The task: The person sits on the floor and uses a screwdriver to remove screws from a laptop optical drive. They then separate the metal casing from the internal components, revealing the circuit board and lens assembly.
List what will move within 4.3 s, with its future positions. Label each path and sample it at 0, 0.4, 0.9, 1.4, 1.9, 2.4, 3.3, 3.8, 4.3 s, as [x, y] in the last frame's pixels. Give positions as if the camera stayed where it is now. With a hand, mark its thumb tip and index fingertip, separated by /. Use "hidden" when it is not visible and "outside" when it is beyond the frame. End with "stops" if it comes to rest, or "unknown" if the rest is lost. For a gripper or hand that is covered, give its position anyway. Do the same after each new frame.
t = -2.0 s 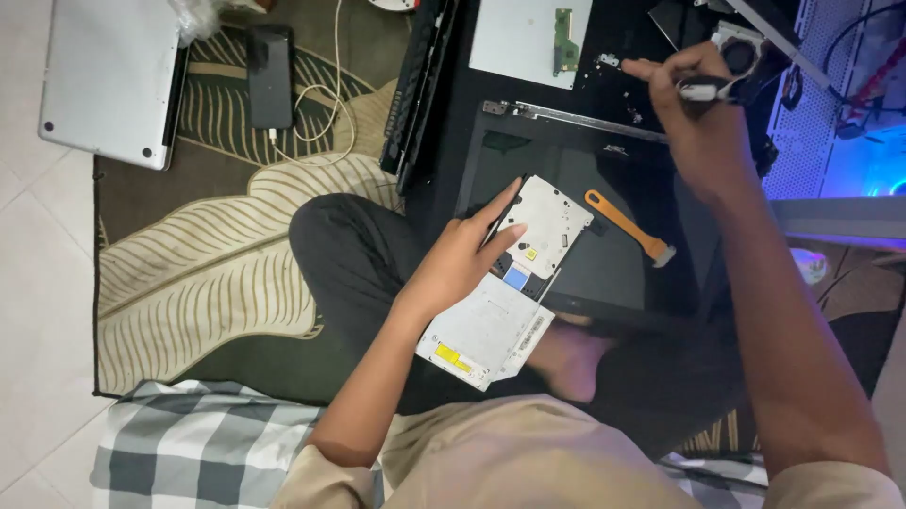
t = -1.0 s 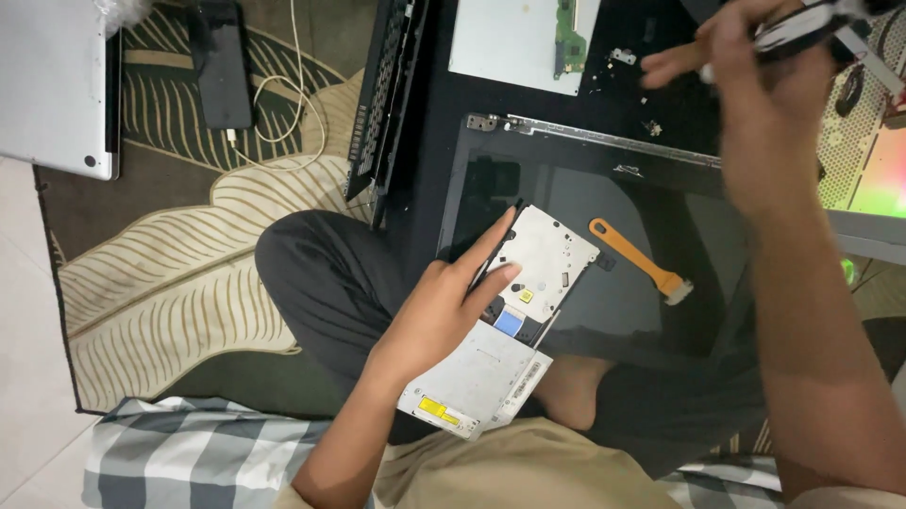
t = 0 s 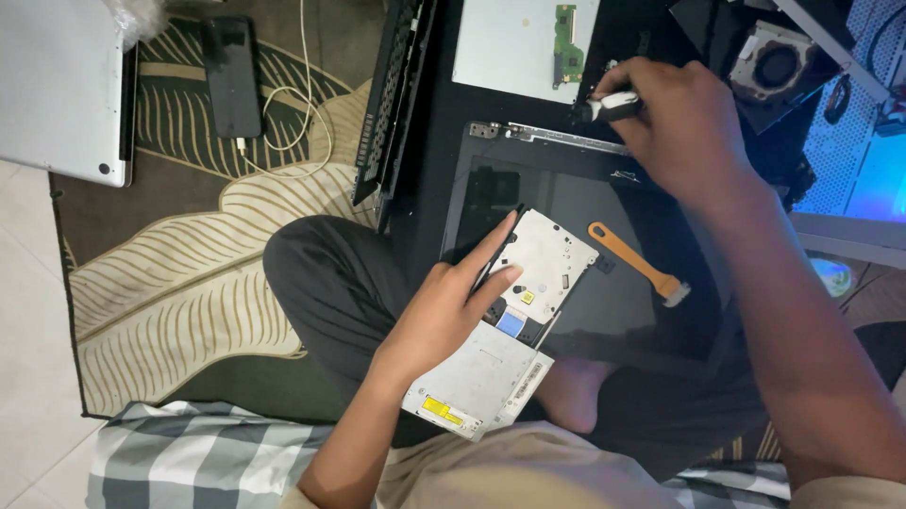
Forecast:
silver laptop optical drive: [505, 327] [505, 328] [504, 331] [505, 334] [500, 337] [499, 337] [496, 340] [500, 345] [509, 352]
black and white screwdriver: [617, 105] [613, 95] [588, 108] [634, 59] [589, 94] [580, 101] [507, 29] [591, 21] [688, 264]
left hand: [511, 276]/[512, 212] [512, 277]/[512, 213] [511, 279]/[512, 215] [510, 281]/[514, 218] [509, 284]/[512, 219] [508, 283]/[511, 217] [506, 288]/[509, 221] [508, 295]/[511, 228] [522, 298]/[521, 227]
right hand: [622, 121]/[601, 95] [612, 112]/[599, 83] [606, 122]/[595, 95] [614, 78]/[616, 57] [601, 109]/[593, 77] [594, 115]/[592, 85] [501, 50]/[515, 44] [556, 55]/[564, 22] [653, 275]/[766, 240]

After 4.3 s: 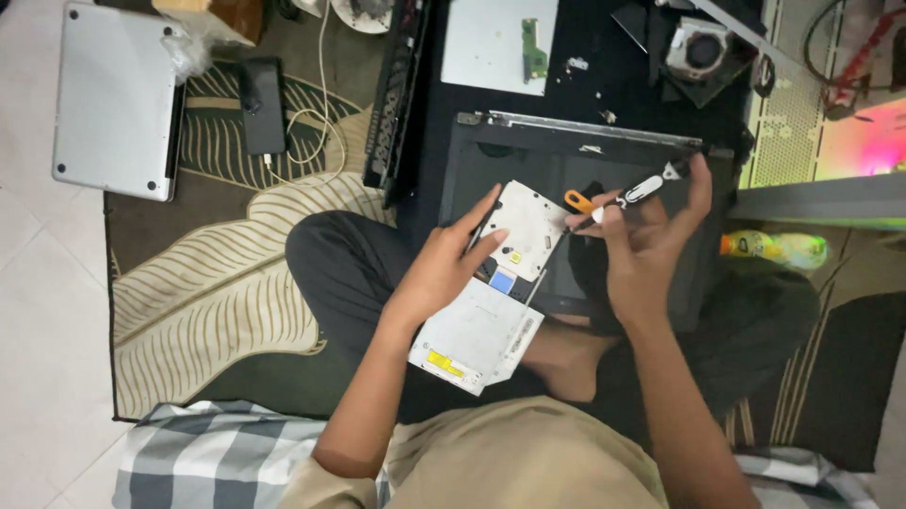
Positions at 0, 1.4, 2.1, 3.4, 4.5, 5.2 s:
black and white screwdriver: [634, 194] [610, 223] [621, 228] [571, 279] [573, 284] [574, 287]
right hand: [609, 208]/[690, 163] [579, 227]/[649, 203] [590, 227]/[667, 203] [558, 276]/[595, 275] [533, 285]/[602, 290] [541, 290]/[618, 289]

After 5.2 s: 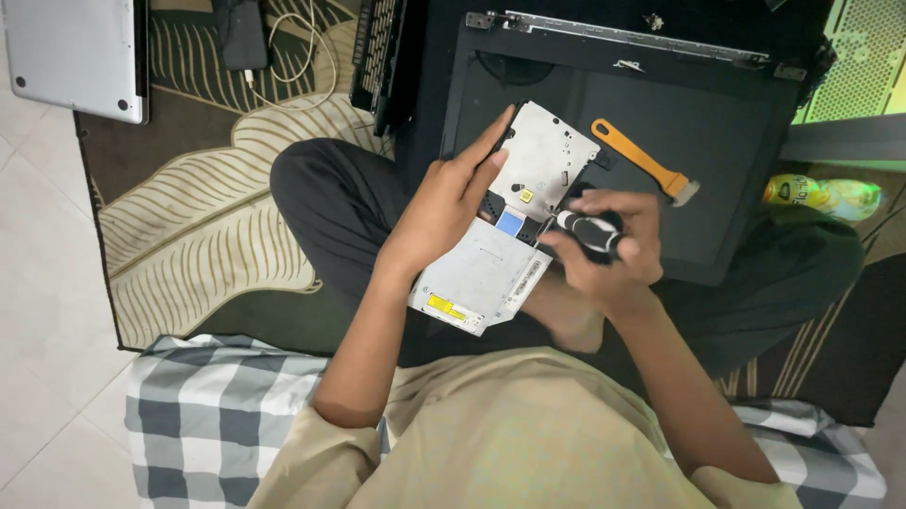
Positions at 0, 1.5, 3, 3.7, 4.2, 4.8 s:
silver laptop optical drive: [505, 223] [505, 224] [491, 230] stops
black and white screwdriver: [586, 230] [601, 222] outside [537, 18] [546, 24] outside
left hand: [504, 158]/[516, 110] [502, 161]/[513, 113] [488, 164]/[501, 107] stops
right hand: [547, 233]/[640, 235] [564, 234]/[664, 224] outside [507, 18]/outside [560, 41]/outside outside

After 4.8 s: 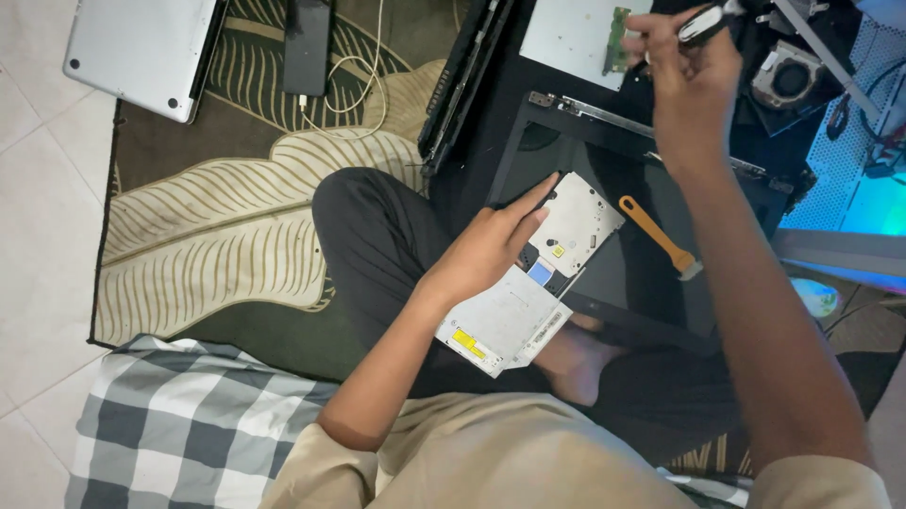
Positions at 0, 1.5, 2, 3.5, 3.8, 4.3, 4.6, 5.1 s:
black and white screwdriver: [694, 30] [608, 227] [574, 260] [579, 243] [586, 244] [580, 239] [576, 248] [581, 247]
left hand: [542, 221]/[558, 173] [538, 218]/[560, 175] [533, 237]/[554, 178] stops
right hand: [656, 37]/[653, 26] [582, 233]/[672, 205] [558, 257]/[599, 263] [573, 255]/[625, 236] [559, 253]/[623, 228] [572, 257]/[622, 227] [556, 250]/[598, 226] [555, 254]/[612, 237]

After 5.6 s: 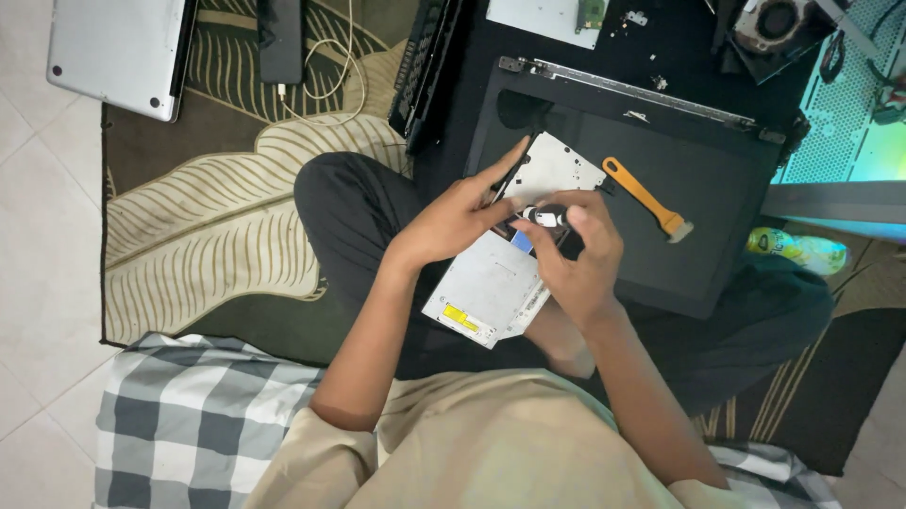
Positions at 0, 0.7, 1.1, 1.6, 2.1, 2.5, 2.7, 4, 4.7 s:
black and white screwdriver: [542, 215] [545, 214] [550, 211] [544, 210] [561, 202] [647, 174] [628, 94] [548, 96] [609, 0]
right hand: [523, 222]/[572, 202] [518, 225]/[574, 189] [544, 226]/[583, 196] [534, 222]/[564, 189] [535, 224]/[604, 178] [590, 158]/[609, 144] [574, 84]/[593, 57] [544, 102]/[534, 61] outside

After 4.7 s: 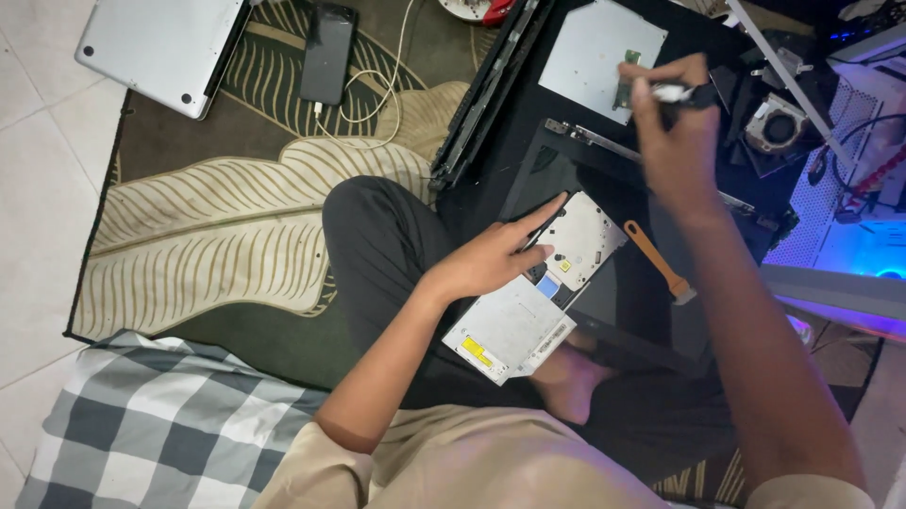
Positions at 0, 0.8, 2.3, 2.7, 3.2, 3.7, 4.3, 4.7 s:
black and white screwdriver: [671, 93] [638, 42] [630, 221] [626, 217] [600, 221] stops
right hand: [636, 84]/[644, 80] [605, 65]/[641, 68] [589, 225]/[693, 213] [588, 218]/[688, 207] [568, 228]/[635, 212] [575, 230]/[639, 212] [574, 224]/[653, 204] [567, 227]/[641, 207]

